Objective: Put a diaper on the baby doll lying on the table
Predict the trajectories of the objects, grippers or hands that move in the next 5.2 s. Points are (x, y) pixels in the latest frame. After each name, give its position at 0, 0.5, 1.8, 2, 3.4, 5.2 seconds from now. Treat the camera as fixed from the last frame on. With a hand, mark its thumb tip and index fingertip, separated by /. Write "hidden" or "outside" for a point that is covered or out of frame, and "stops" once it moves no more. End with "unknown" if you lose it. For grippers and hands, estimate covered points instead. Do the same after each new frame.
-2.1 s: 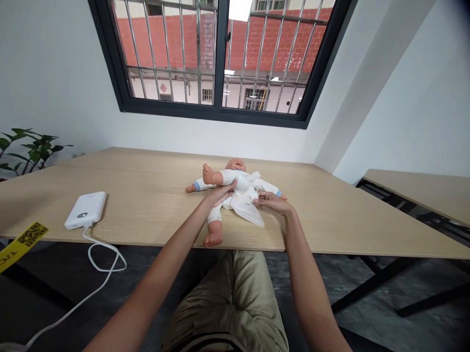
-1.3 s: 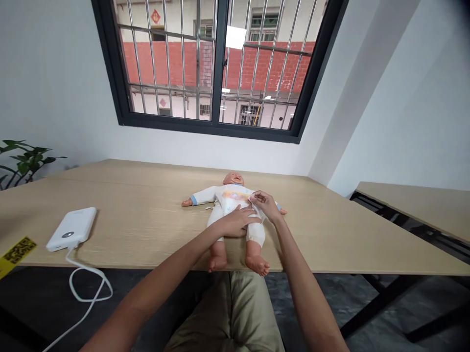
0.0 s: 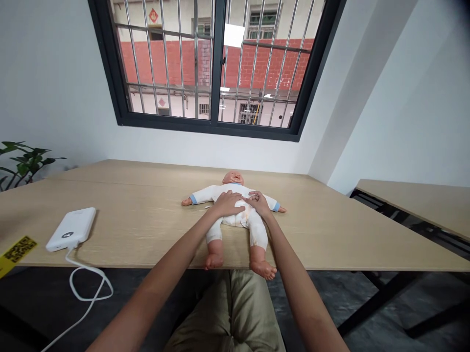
left hand: (244, 207)/(244, 199) (243, 208)/(244, 203) (216, 192)/(214, 192) (215, 192)/(215, 192) (219, 203)/(218, 199) unknown
right hand: (244, 199)/(250, 194) (246, 200)/(244, 200) (238, 189)/(237, 189) (221, 196)/(220, 194) (227, 193)/(229, 196) (229, 194)/(230, 199)

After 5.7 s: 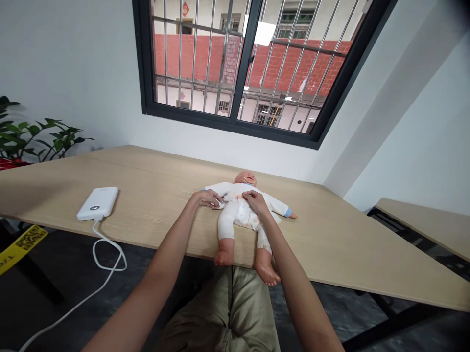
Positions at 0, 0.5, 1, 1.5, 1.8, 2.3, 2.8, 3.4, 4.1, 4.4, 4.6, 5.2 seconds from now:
left hand: (219, 208)/(222, 202) (223, 200)/(221, 194) (223, 202)/(220, 195) (223, 197)/(219, 195) (224, 191)/(220, 191) (229, 190)/(224, 190) (234, 194)/(233, 194) (235, 198)/(236, 193) (235, 200)/(237, 195) (235, 200)/(237, 195) (236, 197)/(240, 194) (244, 198)/(249, 195)
right hand: (244, 193)/(243, 198) (220, 200)/(225, 198) (230, 195)/(229, 198) (229, 195)/(229, 197) (228, 196)/(224, 195) (227, 192)/(228, 196) (231, 186)/(235, 196) (237, 187)/(241, 194) (242, 194)/(244, 198) (240, 196)/(246, 195) (247, 194)/(251, 190) (276, 200)/(276, 202)

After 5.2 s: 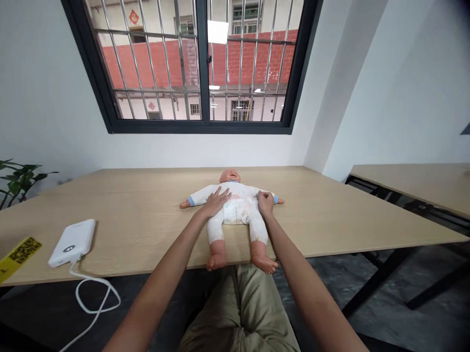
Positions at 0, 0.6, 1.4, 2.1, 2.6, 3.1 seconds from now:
right hand: (260, 190)/(260, 193) (242, 195)/(241, 195) (238, 196)/(240, 195) (256, 185)/(252, 195) (257, 185)/(249, 194) (253, 185)/(239, 192)

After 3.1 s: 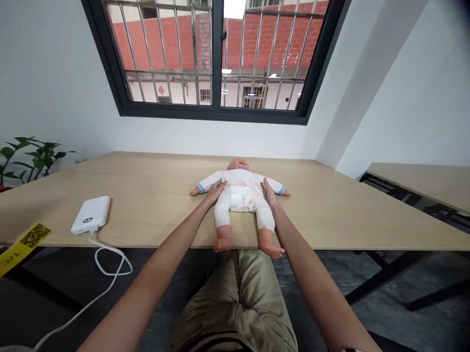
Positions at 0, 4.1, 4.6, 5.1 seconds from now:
baby doll in white outfit: (240, 189) (263, 289) (269, 294) hidden
white patterned diaper: (242, 198) (246, 326) (255, 327) (254, 328)
left hand: (227, 181)/(228, 186) (240, 291)/(231, 267) (254, 324)/(236, 250) (233, 306)/(235, 252)

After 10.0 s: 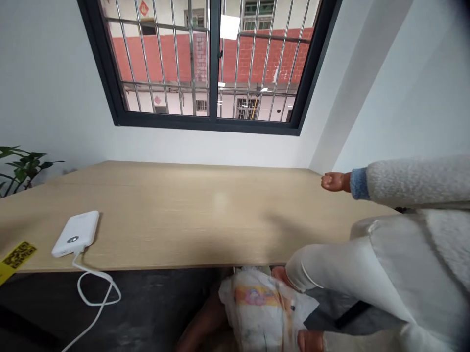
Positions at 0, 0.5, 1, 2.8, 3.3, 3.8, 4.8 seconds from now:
baby doll in white outfit: hidden hidden (293, 216) (232, 197) (232, 197) (232, 197) (233, 201)
white patterned diaper: hidden (259, 314) (259, 305) stops

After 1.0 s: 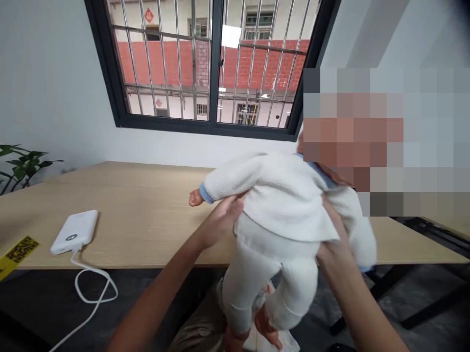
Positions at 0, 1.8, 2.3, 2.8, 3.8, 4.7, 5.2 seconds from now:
baby doll in white outfit: (283, 215) (229, 199) stops
left hand: (245, 198)/(255, 188) (226, 194)/(220, 186) (225, 193)/(219, 186) unknown

